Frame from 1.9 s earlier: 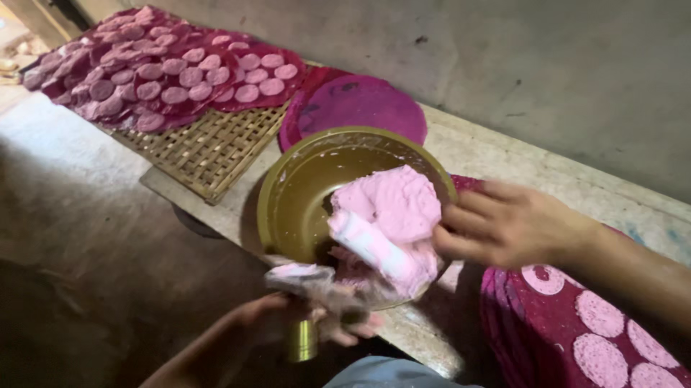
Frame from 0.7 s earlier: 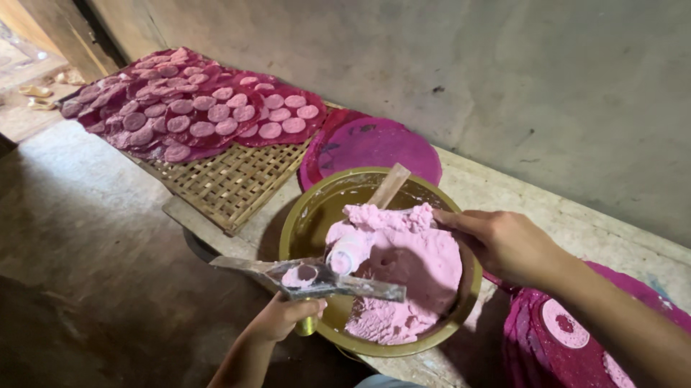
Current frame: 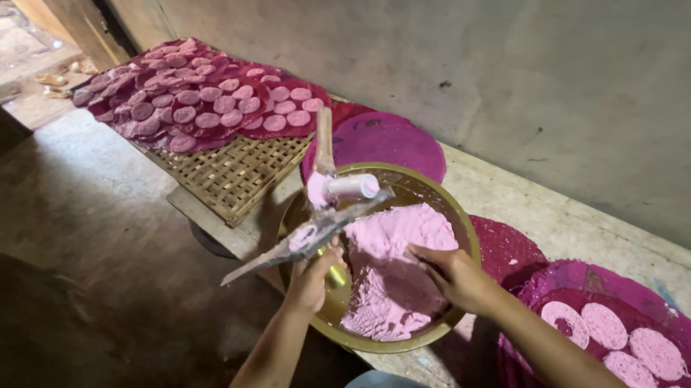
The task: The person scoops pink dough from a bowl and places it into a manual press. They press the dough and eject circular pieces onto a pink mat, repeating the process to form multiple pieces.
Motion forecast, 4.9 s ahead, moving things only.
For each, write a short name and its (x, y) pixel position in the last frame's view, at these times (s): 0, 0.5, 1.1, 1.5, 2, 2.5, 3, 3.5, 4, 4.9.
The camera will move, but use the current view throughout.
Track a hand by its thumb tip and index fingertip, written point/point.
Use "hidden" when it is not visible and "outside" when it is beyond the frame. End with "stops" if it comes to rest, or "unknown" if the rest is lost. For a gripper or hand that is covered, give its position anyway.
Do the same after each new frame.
wooden dough press with brass barrel: (313, 226) (359, 256) (344, 244) (316, 232) (339, 229) (356, 250) (253, 225) (470, 318) outside (645, 323)
thin wooden spatula: (389, 241) (370, 236) (343, 229) (378, 241) (385, 250) (396, 258) (398, 287) (434, 298) stops
left hand: (335, 252)/(334, 238) (373, 274)/(373, 241) (358, 265)/(351, 246) (335, 245)/(316, 218) (353, 242)/(327, 203) (353, 255)/(341, 212) (276, 250)/(272, 236) (447, 356)/(455, 309) outside (574, 238)/(591, 241)
right hand: (426, 271)/(409, 249) (406, 288)/(392, 265) (411, 289)/(371, 238) (431, 286)/(409, 251) (416, 274)/(399, 251) (409, 267)/(401, 264) (451, 303)/(437, 288) (606, 309)/(538, 243) outside outside

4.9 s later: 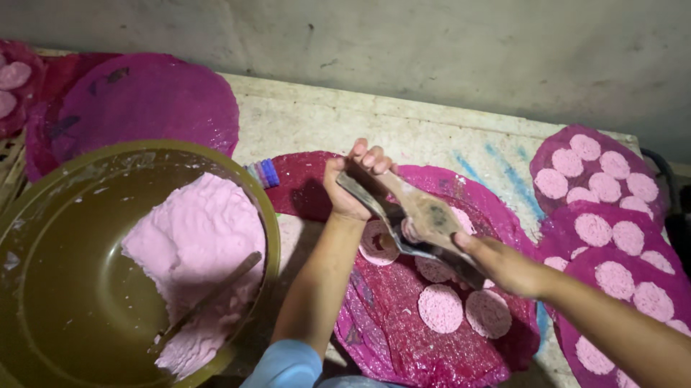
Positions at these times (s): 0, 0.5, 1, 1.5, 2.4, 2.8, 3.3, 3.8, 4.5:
wooden dough press with brass barrel: (421, 219) (408, 213) (429, 219) (538, 278) (569, 309) (575, 314) (577, 324) (448, 307) (428, 268)
thin white ring mold: (379, 242) (379, 242) (379, 242) (379, 242) (382, 242) (387, 240) (396, 285) stops
left hand: (342, 160)/(357, 158) (340, 146)/(357, 144) (364, 242)/(365, 211) (366, 272)/(379, 243) (392, 271)/(380, 214) (401, 272)/(386, 217) (409, 320)/(403, 257) (346, 221)/(409, 207) (344, 215)/(358, 220)
right hand: (461, 236)/(454, 272) (442, 229)/(445, 262) (462, 244)/(447, 269) (568, 345)/(505, 292) (587, 378)/(531, 321) (596, 382)/(536, 324) outside/(536, 334) (490, 312)/(471, 351) (461, 276)/(479, 311)

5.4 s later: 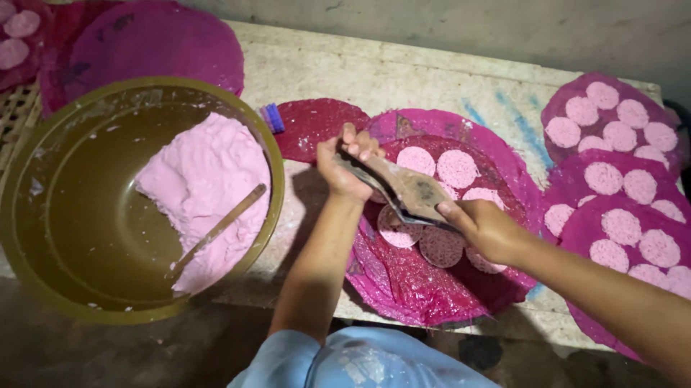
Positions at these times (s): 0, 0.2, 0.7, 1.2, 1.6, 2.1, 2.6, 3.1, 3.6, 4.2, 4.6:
wooden dough press with brass barrel: (412, 196) (414, 198) (452, 200) (566, 244) (572, 252) stops
left hand: (335, 140)/(347, 146) (334, 144)/(346, 150) (368, 230)/(375, 203) (387, 260)/(394, 230) (391, 256)/(394, 222) (397, 260)/(399, 232) (394, 255)/(397, 230) (397, 251)/(404, 222) (428, 254)/(399, 199) (429, 248)/(400, 200) (432, 249)/(404, 200)
right hand: (445, 206)/(461, 232) (441, 207)/(451, 226) (504, 246)/(465, 241) (597, 299)/(536, 271) (604, 306)/(548, 275) (604, 302)/(544, 275) (603, 302)/(544, 275) (602, 304)/(543, 274) (601, 307)/(541, 279) stops

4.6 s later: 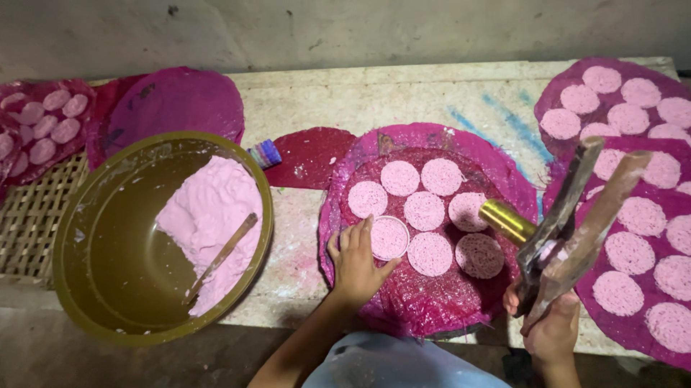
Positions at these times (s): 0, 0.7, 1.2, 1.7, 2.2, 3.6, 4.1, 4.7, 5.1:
wooden dough press with brass barrel: (555, 250) (314, 125) (278, 148) (290, 145) stops
thin white ring mold: (387, 238) (308, 298) (301, 282) (311, 276) stops
dark red round mat with dough discs: (424, 227) (424, 227) (424, 227) (424, 227) (408, 221) (549, 118) (508, 110) stops
magenta round mat with faded print: hidden hidden hidden hidden hidden (411, 202) (411, 202) (410, 191) (390, 197)
left hand: (403, 258)/(370, 213) (304, 321)/(263, 281) (282, 297)/(263, 264) (329, 205)/(329, 195) (332, 203)/(326, 198) (460, 95)/(456, 69) (329, 259)/(315, 246) (324, 271)/(310, 250) (332, 268)/(317, 244)
right hand: (580, 301)/(521, 283) (312, 161)/(331, 148) (270, 173)/(286, 155) (506, 214)/(511, 209) (498, 208)/(505, 202) (668, 81)/(670, 73) (428, 228)/(428, 223) (393, 272)/(393, 249) (388, 263)/(386, 252)

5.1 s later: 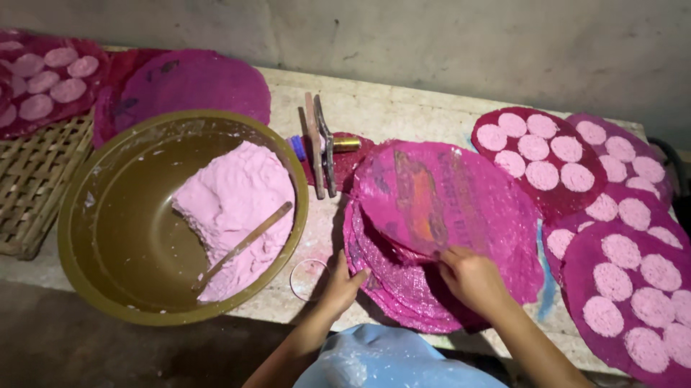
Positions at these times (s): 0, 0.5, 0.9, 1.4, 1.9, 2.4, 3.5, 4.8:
wooden dough press with brass barrel: (322, 144) (322, 144) (322, 144) (330, 135) (224, 241) (263, 314) (196, 214) (202, 223)
thin white ring mold: (311, 279) (318, 273) (396, 229) stops
magenta round mat with faded print: (441, 207) (447, 219) (427, 191) stops
left hand: (369, 268)/(352, 243) (323, 291)/(320, 280) (387, 253)/(385, 247) (302, 275)/(301, 270) (233, 228)/(227, 200) (225, 323)/(257, 302) (213, 231)/(203, 214) (199, 236)/(165, 203)
right hand: (442, 268)/(440, 258) (456, 261)/(455, 254) (391, 168)/(400, 179) (321, 151)/(350, 139) (268, 263)/(250, 223) (271, 321)/(288, 292) (246, 209)/(230, 175) (207, 236)/(180, 231)

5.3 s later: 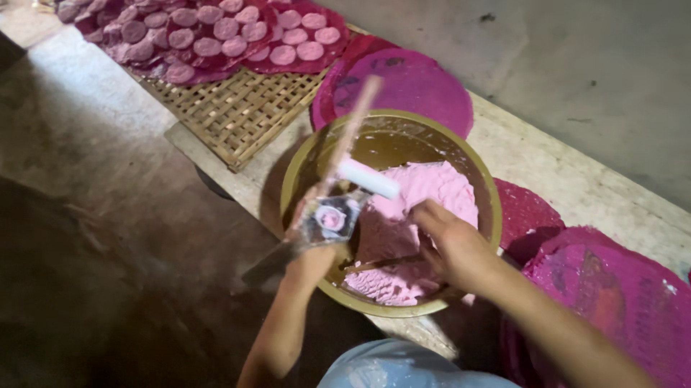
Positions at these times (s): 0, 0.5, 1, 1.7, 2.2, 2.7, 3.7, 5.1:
wooden dough press with brass barrel: (327, 210) (318, 209) (321, 208) (366, 234) (353, 219) (341, 206) (305, 168) outside
thin wooden spatula: (387, 262) (397, 224) (416, 263) (446, 236) (422, 238) (417, 234) (406, 252) hidden
left hand: (351, 210)/(330, 187) (334, 213)/(308, 185) (333, 212)/(312, 183) (384, 251)/(375, 204) (368, 236)/(365, 207) (345, 217)/(344, 198) (332, 192)/(327, 180) outside
right hand: (425, 247)/(406, 222) (435, 229)/(434, 219) (434, 283)/(428, 276) (471, 241)/(457, 236) (478, 261)/(455, 237) (464, 260)/(443, 231) (432, 272)/(415, 249) outside

